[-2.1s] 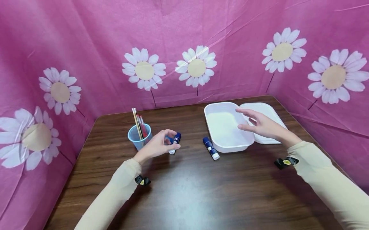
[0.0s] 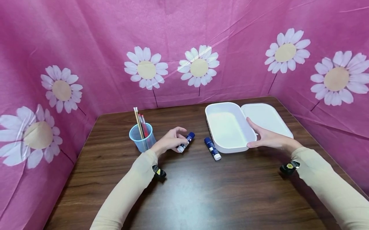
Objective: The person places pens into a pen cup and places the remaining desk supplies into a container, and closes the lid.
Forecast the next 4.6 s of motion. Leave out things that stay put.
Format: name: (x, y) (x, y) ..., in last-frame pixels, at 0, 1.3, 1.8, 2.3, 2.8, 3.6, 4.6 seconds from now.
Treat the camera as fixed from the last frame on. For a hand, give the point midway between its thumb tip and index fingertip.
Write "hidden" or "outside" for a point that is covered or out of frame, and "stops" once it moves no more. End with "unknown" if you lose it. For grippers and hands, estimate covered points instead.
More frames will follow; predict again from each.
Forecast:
blue and white glue stick: (186, 142) (215, 123) (225, 115) (230, 109) (233, 111) (232, 124) (231, 123)
left hand: (191, 137) (221, 118) (232, 110) (234, 102) (238, 107) (237, 121) (208, 111)

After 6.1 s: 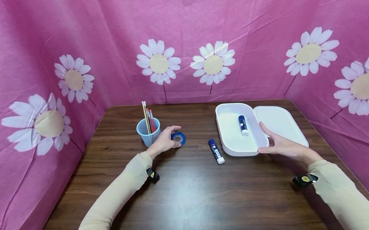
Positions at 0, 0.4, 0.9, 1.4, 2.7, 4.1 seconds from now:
blue tape roll: (178, 139) (179, 138) (180, 139) (181, 139) (199, 131) (225, 125)
left hand: (184, 137) (185, 136) (187, 136) (188, 136) (201, 125) (227, 116)

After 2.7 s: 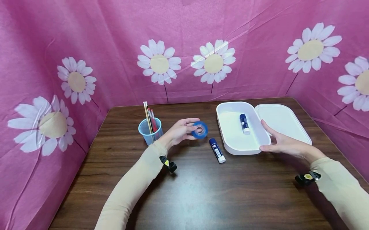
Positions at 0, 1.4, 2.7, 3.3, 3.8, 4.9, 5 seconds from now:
blue tape roll: (199, 130) (226, 123) (232, 123) (232, 124) (235, 128) stops
left hand: (202, 124) (228, 115) (236, 115) (237, 117) (238, 116) (235, 116) (232, 119)

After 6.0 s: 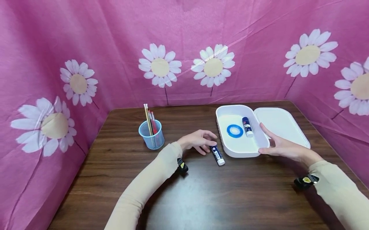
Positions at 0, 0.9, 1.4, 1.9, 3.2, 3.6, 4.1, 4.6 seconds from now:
blue and white glue stick: (217, 154) (218, 154) (220, 155) (222, 154) (226, 129) (229, 127) (237, 134) (241, 137)
left hand: (221, 143) (225, 146) (224, 147) (223, 147) (230, 122) (232, 124) (242, 127) (247, 130)

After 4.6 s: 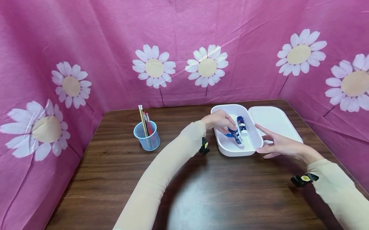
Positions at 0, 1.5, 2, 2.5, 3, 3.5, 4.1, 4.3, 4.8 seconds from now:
blue and white glue stick: (236, 136) (239, 142) stops
left hand: (241, 129) (242, 132) (245, 127) (233, 121) (224, 133) stops
right hand: (263, 137) (263, 137) (263, 137) (263, 137) (263, 138) (263, 139) (270, 131) (282, 128) (311, 132)

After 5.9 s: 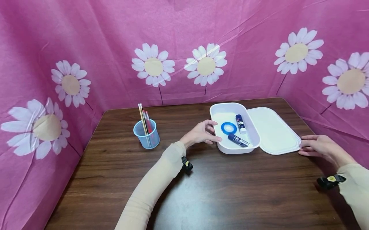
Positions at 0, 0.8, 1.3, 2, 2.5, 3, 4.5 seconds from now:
white container lid: (274, 131) (271, 124) (271, 122) (270, 120) (274, 116) (274, 101) (227, 110)
left hand: (223, 132) (223, 132) (223, 132) (223, 132) (223, 132) (230, 122) (233, 107)
right hand: (306, 145) (291, 140) (274, 147) (268, 147) (274, 139) (283, 126) (253, 130)

